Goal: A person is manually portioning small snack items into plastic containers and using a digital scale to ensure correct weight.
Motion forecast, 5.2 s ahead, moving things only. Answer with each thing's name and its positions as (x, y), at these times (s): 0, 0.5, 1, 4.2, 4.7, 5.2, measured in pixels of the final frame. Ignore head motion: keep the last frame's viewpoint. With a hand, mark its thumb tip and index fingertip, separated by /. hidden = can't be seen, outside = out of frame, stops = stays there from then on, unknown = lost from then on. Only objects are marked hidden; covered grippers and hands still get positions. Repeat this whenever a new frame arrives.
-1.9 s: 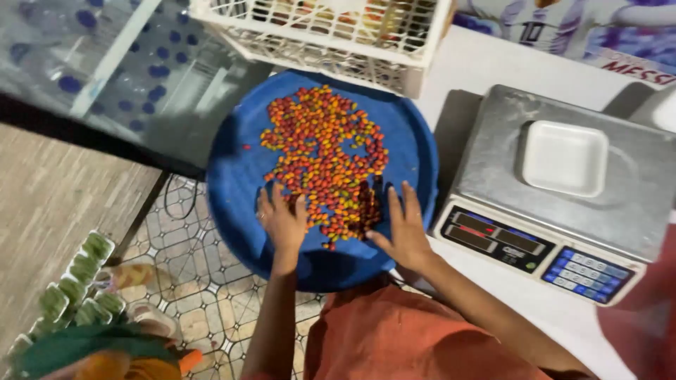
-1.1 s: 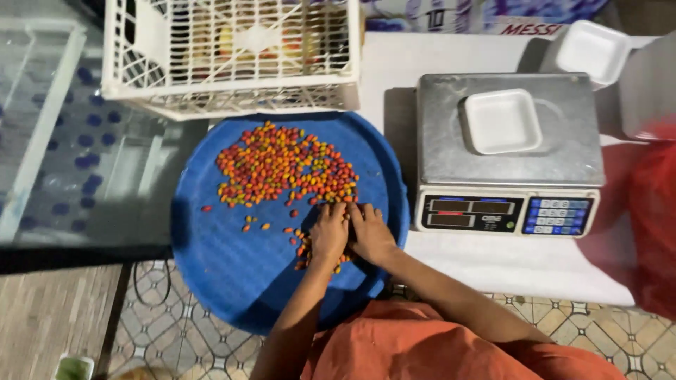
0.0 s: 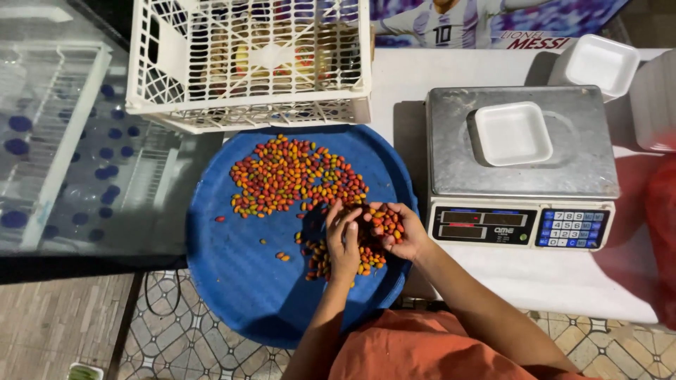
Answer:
handful of red and yellow berries: (384, 222) (482, 156) (512, 135) stops
left hand: (351, 220)/(360, 208) (364, 228)/(365, 216) (364, 225)/(361, 216) (358, 249)/(351, 244) (358, 221)/(352, 211) (343, 246)/(339, 236)
right hand: (389, 200)/(372, 203) (488, 134)/(470, 138) (505, 123)/(506, 119) (555, 81)/(554, 78) (526, 124)/(513, 122) (521, 126)/(511, 121)

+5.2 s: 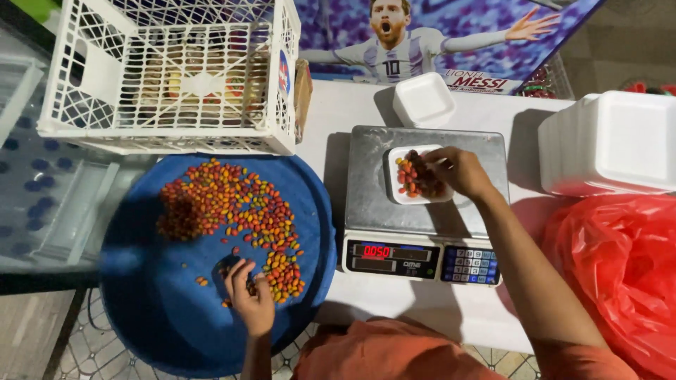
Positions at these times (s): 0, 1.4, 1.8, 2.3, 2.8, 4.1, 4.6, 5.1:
handful of red and yellow berries: hidden (263, 281) (269, 275) (274, 280) (286, 268) (436, 159) (469, 167) (465, 200)
left hand: (258, 274)/(255, 264) (273, 306)/(256, 272) (276, 283)/(265, 266) (264, 281)/(263, 265) (261, 285)/(260, 273) stops
right hand: (432, 167)/(425, 161) (273, 299)/(274, 265) (273, 258)/(274, 268) (277, 257)/(273, 266) (278, 250)/(276, 261) (433, 140)/(423, 152) (476, 140)/(470, 155) (452, 189)/(455, 202)

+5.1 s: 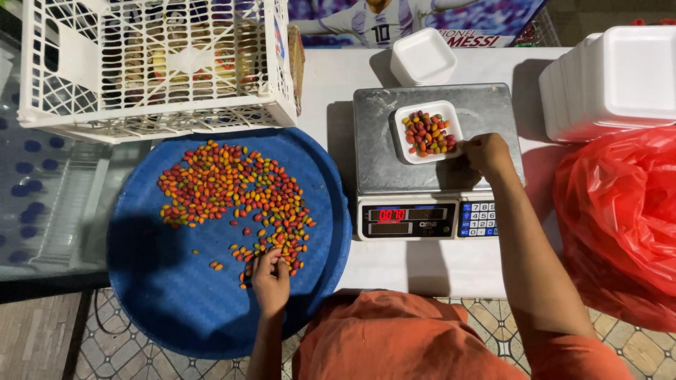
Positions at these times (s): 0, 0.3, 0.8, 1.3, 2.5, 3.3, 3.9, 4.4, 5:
handful of red and yellow berries: (475, 154) (475, 160) (460, 165) (476, 157) (445, 128) (464, 153) (463, 154) (511, 138) (449, 131)
right hand: (461, 144)/(466, 158) (459, 144)/(464, 153) (444, 146)/(449, 157) (467, 135)/(474, 147) (439, 107)/(429, 125) (445, 150)/(449, 151) (446, 148)/(446, 151) (521, 131)/(518, 122) (443, 130)/(441, 129)

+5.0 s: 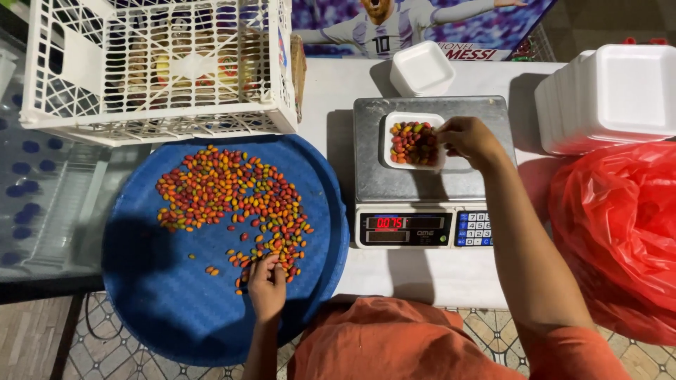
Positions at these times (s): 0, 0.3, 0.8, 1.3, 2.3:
handful of red and yellow berries: (446, 139) (424, 132) hidden hidden hidden
right hand: (439, 138)/(438, 137) (429, 136)/(415, 131) (452, 112)/(441, 110) (496, 126)/(487, 124) (440, 161)/(440, 155)

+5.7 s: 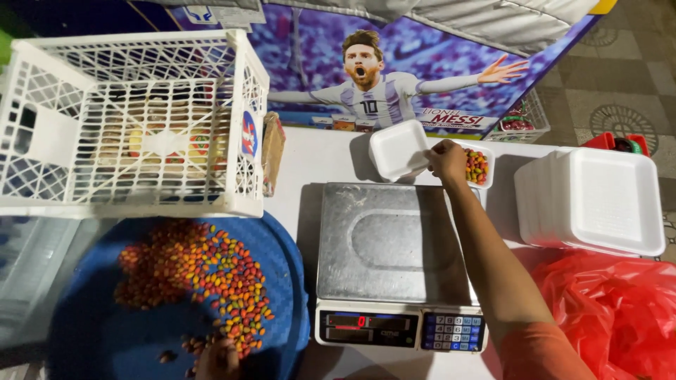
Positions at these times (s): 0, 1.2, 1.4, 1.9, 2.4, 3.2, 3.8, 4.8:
small white foam tray: (400, 149) (375, 255) stops
handful of red and yellow berries: hidden hidden hidden hidden (236, 302) (243, 307) (237, 309) (289, 287)
left hand: (231, 347)/(230, 338) (223, 306)/(217, 292) (153, 302)/(130, 290) (191, 265)/(164, 248) (238, 301)/(233, 287) (227, 293)/(236, 296) (226, 295)/(234, 295) (272, 269)/(285, 260)
right hand: (426, 151)/(430, 153) (403, 260)/(412, 243) (325, 285)/(326, 265) (253, 312)/(268, 271) (245, 316)/(251, 281) (262, 280)/(258, 287) (255, 286)/(248, 282) (315, 264)/(309, 265)

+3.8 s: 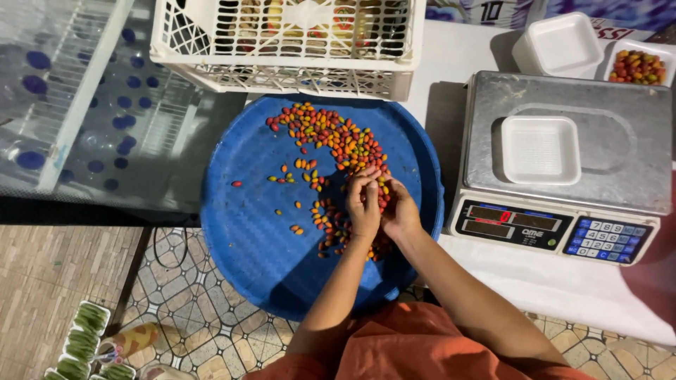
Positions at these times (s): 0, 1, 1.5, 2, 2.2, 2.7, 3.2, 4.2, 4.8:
handful of red and yellow berries: (381, 193) (451, 171) (552, 137) (556, 140) (555, 139) (557, 145) (547, 150) (547, 150) (544, 143)
left hand: (373, 178)/(378, 180) (439, 149)/(451, 142) (542, 115)/(555, 113) (541, 117)/(556, 112) (532, 119)/(545, 113) (521, 117)/(536, 111) (468, 108)/(483, 100) (511, 145)/(518, 133) (527, 165)/(532, 144)
right hand: (390, 178)/(382, 174) (463, 159)/(456, 160) (552, 126)/(542, 130) (556, 124)/(546, 133) (558, 122)/(546, 132) (574, 121)/(559, 133) (645, 117)/(629, 127) (554, 163)/(562, 146) (538, 156)/(542, 141)

